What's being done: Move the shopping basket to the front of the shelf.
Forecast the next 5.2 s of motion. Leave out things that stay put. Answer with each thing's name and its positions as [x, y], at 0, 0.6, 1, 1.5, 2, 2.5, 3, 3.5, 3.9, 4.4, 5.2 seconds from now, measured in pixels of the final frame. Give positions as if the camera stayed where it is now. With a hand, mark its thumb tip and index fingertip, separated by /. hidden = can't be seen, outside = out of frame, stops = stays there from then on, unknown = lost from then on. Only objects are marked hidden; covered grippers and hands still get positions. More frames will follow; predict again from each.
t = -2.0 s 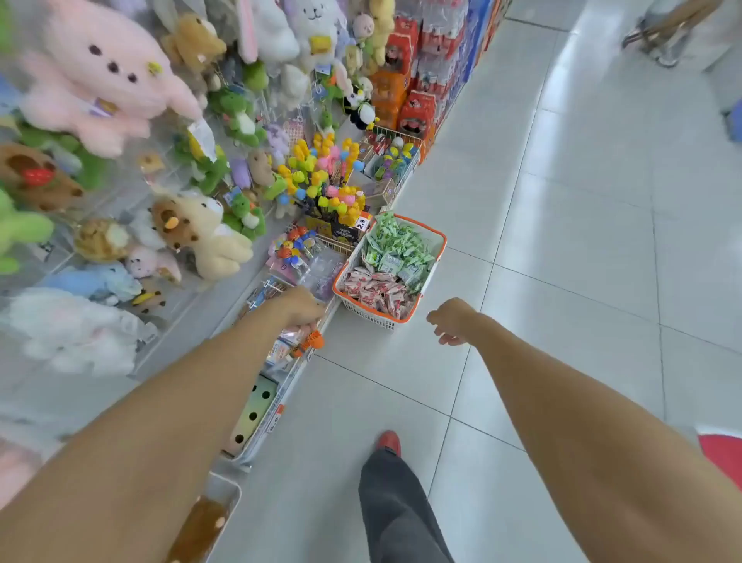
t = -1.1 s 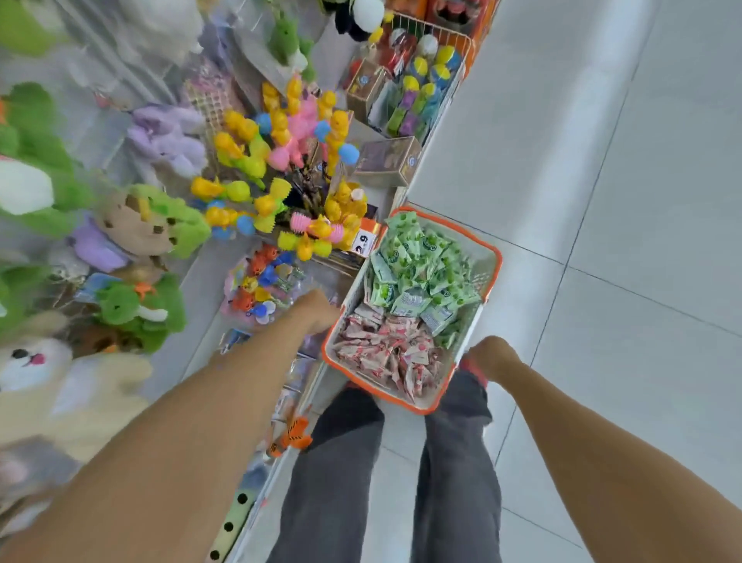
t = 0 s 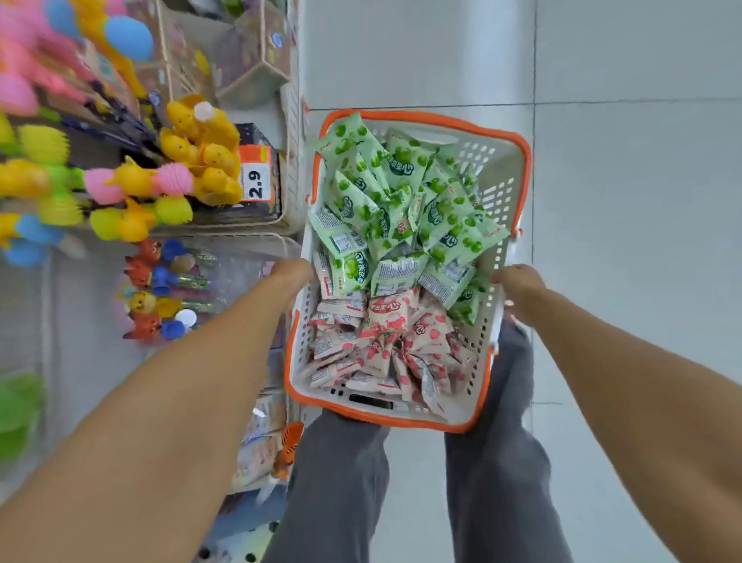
white shopping basket with orange handles: [406, 273] [616, 451] outside outside outside outside outside outside outside outside outside
left hand: [315, 283]/[305, 279] [555, 353]/[540, 343] outside outside outside outside outside outside outside outside outside
right hand: [493, 281]/[498, 279] outside outside outside outside outside outside outside outside outside outside

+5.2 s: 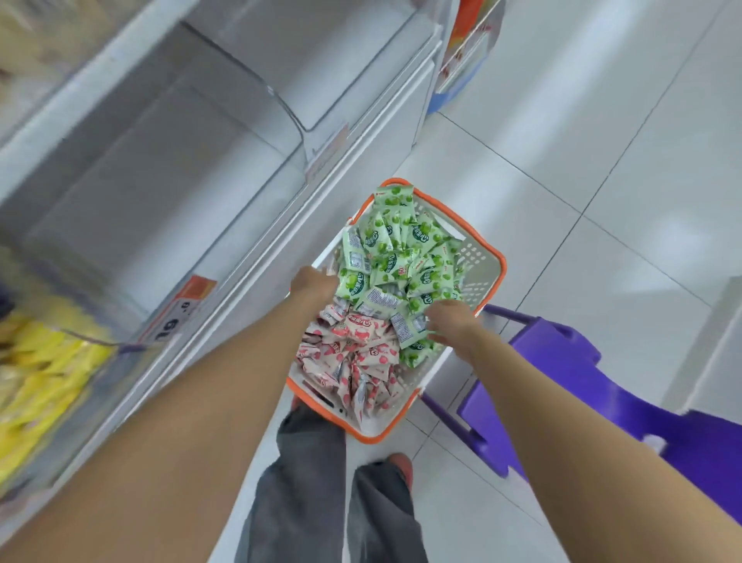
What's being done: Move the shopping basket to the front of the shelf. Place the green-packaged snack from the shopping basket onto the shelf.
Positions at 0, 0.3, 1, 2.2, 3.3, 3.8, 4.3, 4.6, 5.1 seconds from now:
green snack packet: hidden hidden hidden hidden [339, 245] [268, 226] [51, 186] [39, 179] [33, 196]
left hand: [331, 286]/[322, 288] [312, 321]/[311, 320] [323, 283]/[320, 287] [349, 296]/[357, 304] [310, 239]/[335, 250] [205, 211]/[241, 254] [14, 217]/outside [45, 212]/[0, 190] [48, 232]/outside
right hand: [427, 314]/[429, 310] [411, 259]/[402, 259] [398, 217]/[395, 212] [392, 236]/[391, 236] [329, 248]/[327, 245] [262, 236]/[257, 220] [38, 186]/[50, 166] [68, 187]/[54, 163] [50, 180]/[78, 185]

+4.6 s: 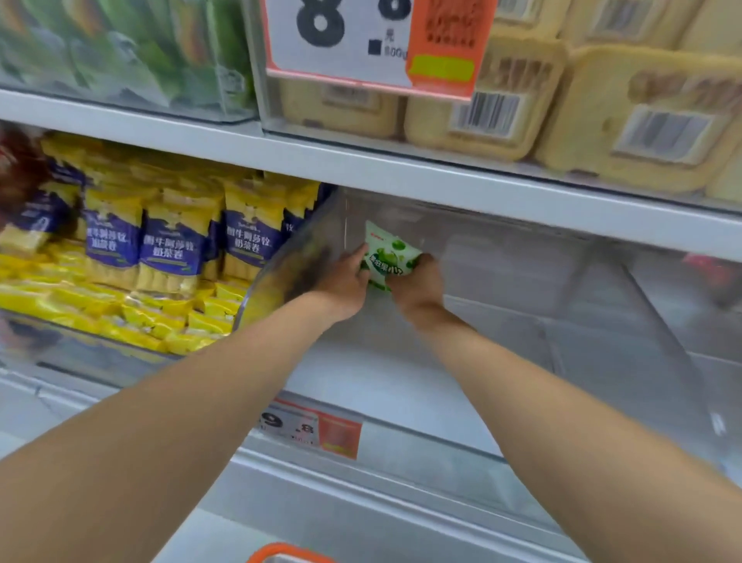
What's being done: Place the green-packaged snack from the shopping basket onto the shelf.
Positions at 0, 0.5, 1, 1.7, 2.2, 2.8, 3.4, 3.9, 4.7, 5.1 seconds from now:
green snack packet: [390, 258] [374, 258] stops
green snack packet: hidden hidden hidden hidden hidden outside outside [401, 289] [367, 264] [367, 262]
left hand: [364, 269]/[367, 242] [346, 277]/[353, 240] [367, 280]/[355, 239] [378, 333]/[376, 338] outside outside [488, 512]/outside [363, 297]/[357, 253] [341, 294]/[347, 255] [340, 293]/[345, 254]
right hand: [391, 277]/[405, 264] [391, 265]/[397, 282] [397, 278]/[386, 280] [454, 355]/[433, 351] outside outside outside [393, 299]/[405, 296] [378, 295]/[382, 281] [376, 302]/[372, 273]

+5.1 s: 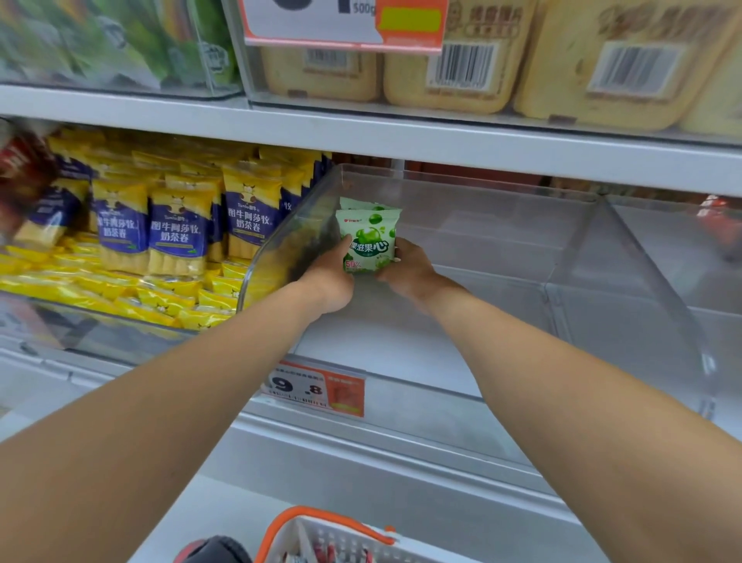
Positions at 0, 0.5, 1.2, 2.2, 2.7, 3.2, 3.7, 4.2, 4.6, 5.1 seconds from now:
green snack packet: [368, 240] [373, 285] [373, 285] [373, 285] [373, 285] [382, 298] [372, 248] [350, 224] stops
green snack packet: hidden hidden hidden outside [478, 435] [458, 269] [450, 273] [374, 254] [376, 247] [369, 244]
left hand: [344, 272]/[346, 234] [375, 284]/[361, 272] outside outside [465, 426]/[463, 456] [364, 334]/[372, 293] [343, 205]/[359, 189] [319, 289]/[332, 286] [319, 291]/[333, 292] [319, 292]/[335, 297]
right hand: [379, 278]/[374, 252] [412, 293]/[406, 272] outside outside [503, 518]/[492, 493] [452, 285]/[462, 276] [448, 285]/[456, 285] [378, 271]/[382, 267] [369, 255]/[394, 248] [377, 252]/[395, 244]

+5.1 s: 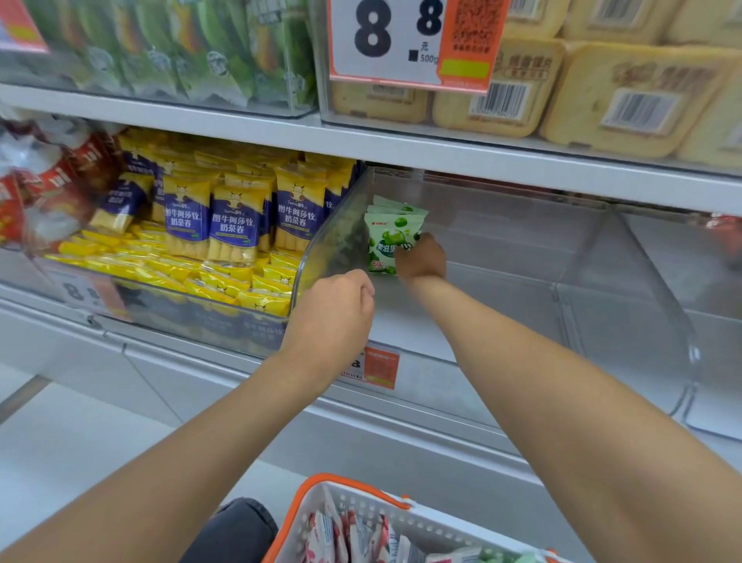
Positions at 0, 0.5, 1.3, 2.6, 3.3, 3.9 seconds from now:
green snack packet: outside outside outside [483, 428] [391, 267] [394, 256]
left hand: [358, 281]/[369, 287] [356, 283]/[368, 290] [432, 527]/[446, 537] [458, 430]/[443, 426] [363, 304]/[367, 303] [360, 309]/[365, 313]
right hand: [401, 249]/[418, 242] [394, 253]/[408, 258] outside/[504, 536] [505, 481]/[526, 423] [382, 264]/[400, 234] [399, 260]/[423, 255]

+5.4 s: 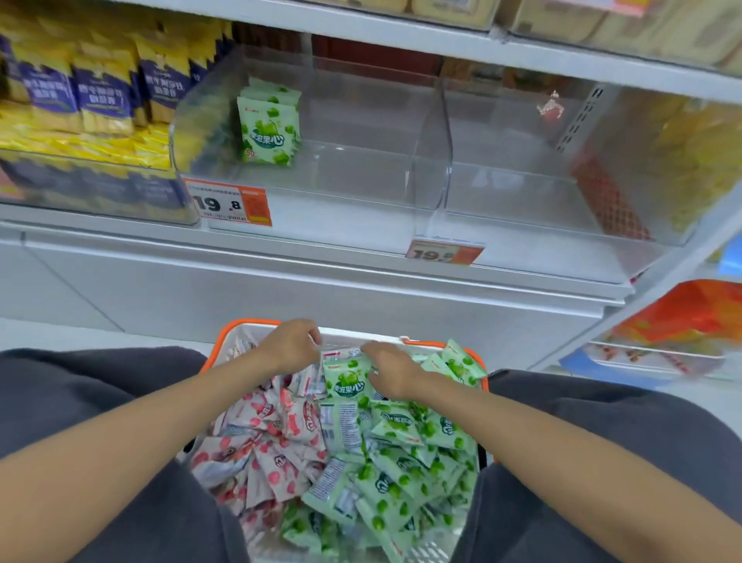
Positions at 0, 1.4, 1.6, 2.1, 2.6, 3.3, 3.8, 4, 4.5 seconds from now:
green snack packet: [348, 380] [278, 128] [269, 144] [268, 139] stops
green snack packet: hidden [427, 381] [427, 381] [427, 381] [427, 381] [427, 381] [412, 368] [374, 333] [333, 157]
left hand: [310, 351]/[320, 346] [251, 163]/[226, 170] [230, 161]/[223, 173] [229, 161]/[222, 172] [230, 155]/[226, 172] [325, 334]/[316, 344] [353, 361]/[348, 343] [371, 365]/[373, 329] [308, 186]/[293, 169]
right hand: [377, 374]/[365, 348] [305, 111]/[300, 109] [284, 124]/[290, 117] [261, 156]/[296, 147] [290, 155]/[304, 143] [426, 376]/[429, 369] [422, 367]/[416, 364] [387, 326]/[382, 319] [356, 153]/[354, 137]

